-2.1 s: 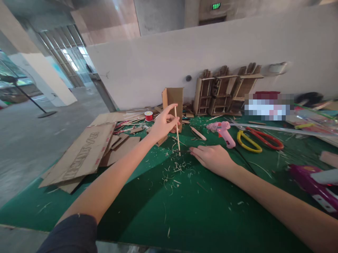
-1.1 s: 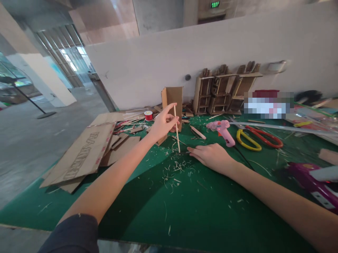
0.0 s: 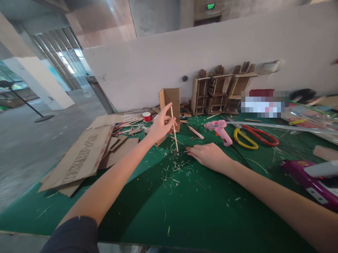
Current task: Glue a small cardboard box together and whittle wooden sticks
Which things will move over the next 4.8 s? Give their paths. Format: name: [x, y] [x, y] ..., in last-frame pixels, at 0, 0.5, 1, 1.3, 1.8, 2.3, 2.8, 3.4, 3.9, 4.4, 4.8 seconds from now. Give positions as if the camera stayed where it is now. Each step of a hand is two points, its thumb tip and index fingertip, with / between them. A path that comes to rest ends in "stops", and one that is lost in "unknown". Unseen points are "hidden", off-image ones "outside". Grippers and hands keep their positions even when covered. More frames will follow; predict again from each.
left hand: [175, 118]/[171, 103] [175, 119]/[172, 104] [174, 118]/[174, 104] [174, 118]/[173, 104] [174, 118]/[174, 105] [173, 119]/[174, 104] [174, 119]/[174, 102] [178, 121]/[174, 102] [180, 121]/[177, 104] stops

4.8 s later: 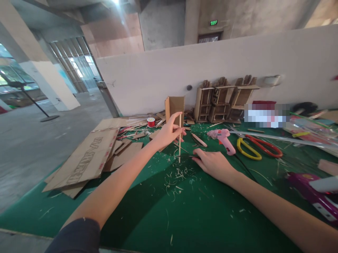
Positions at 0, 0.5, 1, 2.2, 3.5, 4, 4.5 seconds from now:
right hand: [195, 158]/[197, 156] [195, 158]/[192, 148] [194, 159]/[190, 148] [193, 162]/[189, 149] [194, 155]/[190, 144] stops

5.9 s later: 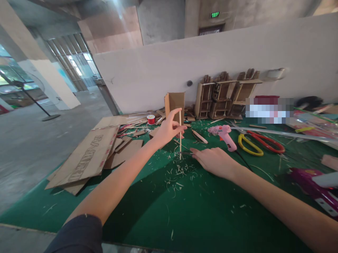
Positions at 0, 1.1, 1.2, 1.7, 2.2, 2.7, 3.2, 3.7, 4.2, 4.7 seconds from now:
slim metal craft knife: [190, 154] [190, 160] [190, 159] [190, 151] [190, 146] [190, 157] [190, 158] [191, 158] [191, 158] [189, 148]
left hand: [187, 128]/[182, 109] [190, 128]/[185, 110] [190, 128]/[184, 110] [181, 121]/[181, 111] [183, 121]/[183, 117] [183, 121]/[182, 124] stops
right hand: [195, 156]/[192, 150] [196, 161]/[193, 154] [196, 161]/[192, 151] [195, 154]/[194, 147] [196, 150]/[195, 141] [195, 158]/[193, 148] [195, 160]/[192, 149] [197, 158]/[194, 149] stops

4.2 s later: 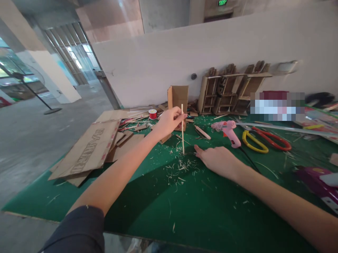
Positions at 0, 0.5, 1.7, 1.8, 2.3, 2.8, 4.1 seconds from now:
slim metal craft knife: [193, 153] [191, 144] [192, 143] [192, 144] [192, 151] [193, 149] [192, 147]
right hand: [199, 153]/[196, 144] [198, 148]/[199, 145] [199, 146]/[198, 141] [199, 148]/[201, 148] [198, 153]/[197, 146] [199, 151]/[199, 150] [199, 150]/[196, 143]

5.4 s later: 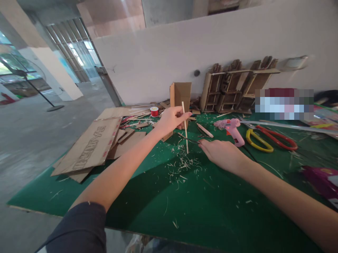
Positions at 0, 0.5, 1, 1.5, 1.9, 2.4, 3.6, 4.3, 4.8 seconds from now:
thin wooden stick: [185, 128] [186, 128] [186, 127] [185, 128] [185, 127] [186, 128] [186, 113] [184, 140] [181, 144]
slim metal craft knife: [195, 142] [195, 143] [197, 153] [195, 148] [195, 153] [196, 150] [209, 131] [196, 138] [192, 141]
left hand: [192, 114]/[183, 121] [192, 113]/[185, 120] [193, 112]/[184, 120] [191, 112]/[188, 120] [189, 114]/[189, 119] [190, 113]/[187, 115] [186, 102]/[188, 107] [186, 153]/[189, 147] [185, 147]/[179, 157]
right hand: [202, 145]/[203, 144] [201, 147]/[201, 142] [204, 154]/[199, 145] [202, 151]/[199, 146] [202, 154]/[199, 146] [202, 148]/[204, 149] [208, 133]/[209, 136] [202, 140]/[200, 141] [197, 141]/[201, 145]

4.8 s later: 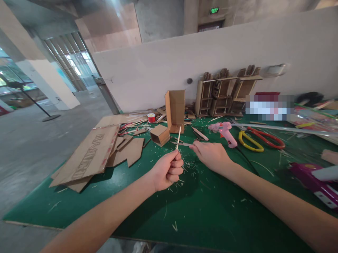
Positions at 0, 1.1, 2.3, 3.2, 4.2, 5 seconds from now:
slim metal craft knife: [188, 145] [188, 143] [202, 132] [192, 144] [192, 140] [188, 143]
left hand: [181, 151]/[176, 161] [179, 154]/[177, 159] [179, 154]/[181, 157] [180, 153]/[180, 158] stops
right hand: [193, 145]/[197, 148] [193, 144]/[195, 140] [204, 137]/[204, 137] [197, 145]/[195, 141] [197, 144]/[197, 138] [194, 146]/[191, 141]

